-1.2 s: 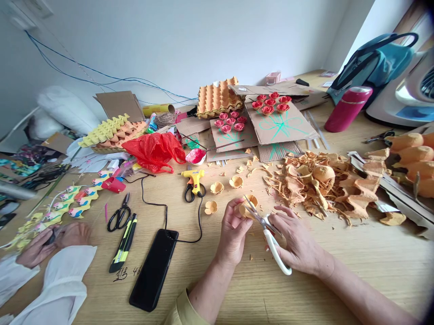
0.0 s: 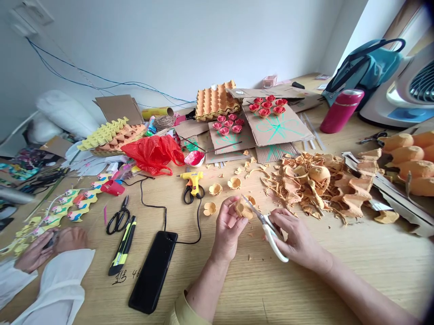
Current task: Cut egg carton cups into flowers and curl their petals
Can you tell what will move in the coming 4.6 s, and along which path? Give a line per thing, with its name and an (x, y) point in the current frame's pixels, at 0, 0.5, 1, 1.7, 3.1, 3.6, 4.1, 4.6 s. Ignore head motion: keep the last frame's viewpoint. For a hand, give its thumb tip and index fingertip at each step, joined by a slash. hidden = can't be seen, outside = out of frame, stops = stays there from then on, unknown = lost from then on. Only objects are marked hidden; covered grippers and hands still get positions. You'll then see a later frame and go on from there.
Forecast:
white-handled scissors: (267, 226) (283, 204) (274, 213) (277, 211) (263, 224) stops
orange egg carton cup: (243, 209) (259, 218) (251, 220) (250, 219) stops
left hand: (247, 217)/(238, 199) (265, 228)/(257, 208) (255, 223)/(251, 206) (252, 220)/(246, 213) (249, 215)/(247, 213) (253, 217)/(252, 216) (253, 218)/(253, 218) (255, 220)/(255, 222)
right hand: (264, 233)/(275, 237) (267, 225)/(270, 216) (271, 226)/(274, 231) (278, 217)/(273, 229) (265, 233)/(268, 227) (265, 237)/(268, 227) (268, 239)/(276, 237) (269, 239)/(272, 231)

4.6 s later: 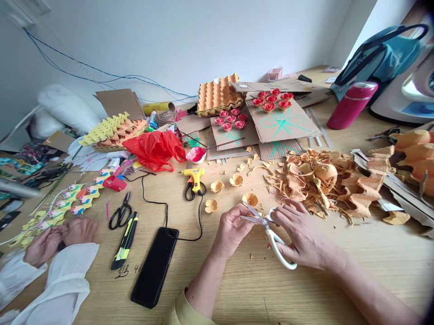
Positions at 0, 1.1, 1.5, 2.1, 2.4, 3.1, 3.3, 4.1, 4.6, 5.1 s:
white-handled scissors: (268, 226) (270, 219) (279, 209) (285, 201) (281, 207) (268, 228) (268, 229) stops
orange egg carton cup: (250, 217) (251, 218) (255, 224) (261, 222) (260, 217) (242, 207) (242, 207) (246, 213) (246, 213) (244, 210)
left hand: (258, 219)/(258, 221) (253, 217)/(253, 220) (263, 226)/(252, 217) (272, 235)/(262, 210) (268, 227)/(260, 207) (249, 214)/(240, 199) (249, 214)/(239, 201) (256, 217)/(245, 208) (257, 218)/(245, 208) (254, 218)/(242, 203)
right hand: (271, 238)/(275, 231) (271, 227)/(277, 229) (270, 226)/(274, 224) (271, 224)/(272, 211) (267, 228)/(272, 220) (264, 239)/(273, 242) (264, 240)/(274, 243) (265, 242)/(270, 243) (268, 243)/(271, 244) (270, 242)/(272, 244)

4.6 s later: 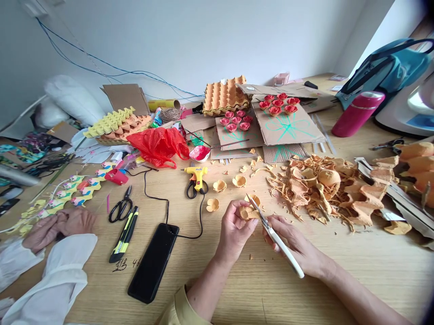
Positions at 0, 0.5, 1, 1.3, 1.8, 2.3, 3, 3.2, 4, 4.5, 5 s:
white-handled scissors: (271, 233) (272, 233) (273, 233) (272, 233) (274, 227) (292, 208) (300, 202) (307, 197) (293, 208) (298, 206) (272, 223)
orange egg carton cup: (249, 213) (247, 210) (245, 208) (245, 207) (248, 208) (264, 220) (263, 216) (243, 203) (233, 200) (228, 198) (228, 198)
orange egg carton cup: (254, 200) (254, 200) (254, 200) (254, 200) (254, 200) (254, 200) (254, 200) (254, 200) (253, 201) (258, 199) (229, 187)
left hand: (260, 219)/(248, 208) (257, 218)/(245, 203) (253, 216)/(241, 200) (251, 216)/(242, 199) (253, 215)/(244, 197) (272, 230)/(262, 211) (260, 219)/(257, 208) (238, 209)/(238, 209) (247, 210)/(251, 208) (253, 200)/(245, 207) (226, 194)/(222, 193)
right hand: (270, 244)/(272, 246) (272, 243)/(273, 246) (273, 244)/(277, 247) (272, 241)/(277, 248) (270, 236)/(276, 241) (274, 230)/(278, 219) (281, 217)/(284, 211) (287, 212)/(289, 206) (280, 222)/(282, 221) (283, 220)/(286, 217) (274, 229)/(284, 238)

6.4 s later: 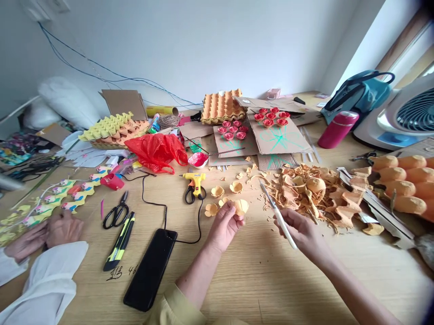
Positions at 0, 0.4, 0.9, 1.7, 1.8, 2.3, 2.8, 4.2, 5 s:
white-handled scissors: (278, 215) (274, 198) (269, 208) (267, 225) (270, 226) (267, 224) (261, 225) (262, 230) (261, 230)
orange egg carton cup: (241, 208) (254, 211) (254, 220) (245, 216) (248, 220) (246, 213) (243, 213) (246, 219) (246, 221)
left hand: (234, 207)/(233, 207) (251, 215)/(246, 216) (254, 219)/(249, 221) (243, 214)/(242, 211) (243, 218)/(246, 208) (245, 213)/(240, 216) (244, 212)/(238, 214) (250, 220)/(248, 220) (251, 221)/(248, 225)
right hand: (275, 222)/(279, 227) (266, 215)/(265, 206) (265, 220)/(269, 219) (263, 229)/(268, 239) (267, 227)/(267, 242) (262, 227)/(269, 233) (263, 231)/(267, 230) (262, 239)/(269, 235) (264, 240)/(268, 235)

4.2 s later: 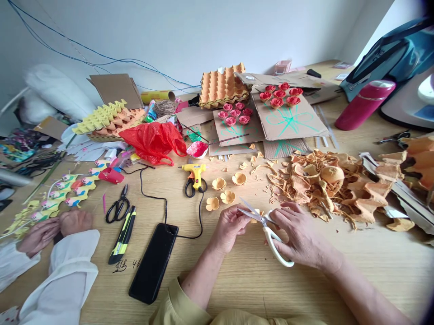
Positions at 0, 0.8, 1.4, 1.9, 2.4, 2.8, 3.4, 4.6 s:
white-handled scissors: (267, 226) (266, 226) (267, 222) (277, 210) (280, 204) (282, 206) (269, 220) (264, 225)
orange egg carton cup: (250, 216) (249, 218) (249, 219) (256, 228) (258, 224) (257, 217) (243, 205) (242, 207)
left hand: (254, 218)/(252, 215) (254, 218)/(252, 222) (252, 219)/(249, 217) (261, 229)/(255, 214) (268, 238)/(261, 216) (267, 230)/(260, 207) (248, 213)/(239, 197) (250, 215)/(240, 200)
right hand: (267, 236)/(275, 232) (269, 237)/(274, 232) (269, 231)/(276, 232) (269, 228)/(270, 221) (267, 227)/(270, 215) (266, 226)/(271, 215) (264, 227)/(272, 229) (261, 236)/(268, 232)

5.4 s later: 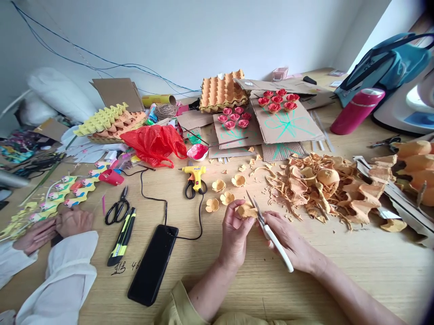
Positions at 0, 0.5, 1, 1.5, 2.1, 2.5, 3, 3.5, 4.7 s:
white-handled scissors: (267, 229) (266, 229) (267, 229) (268, 231) (267, 231) (267, 226) (285, 205) (273, 225) (266, 222)
orange egg carton cup: (245, 211) (245, 211) (244, 211) (242, 209) (241, 206) (244, 207) (260, 220) (252, 219) (243, 209)
left hand: (254, 218)/(243, 205) (254, 217)/(243, 205) (253, 218)/(243, 204) (249, 216)/(239, 202) (245, 213)/(236, 200) (246, 213)/(239, 196) (260, 222)/(251, 217) (248, 219)/(252, 201) (244, 210)/(242, 206)
right hand: (266, 245)/(264, 239) (266, 245)/(264, 238) (266, 243)/(265, 238) (266, 241)/(268, 240) (264, 239)/(272, 243) (263, 232)/(270, 237) (268, 226)/(272, 218) (279, 223)/(274, 242) (267, 227)/(276, 232)

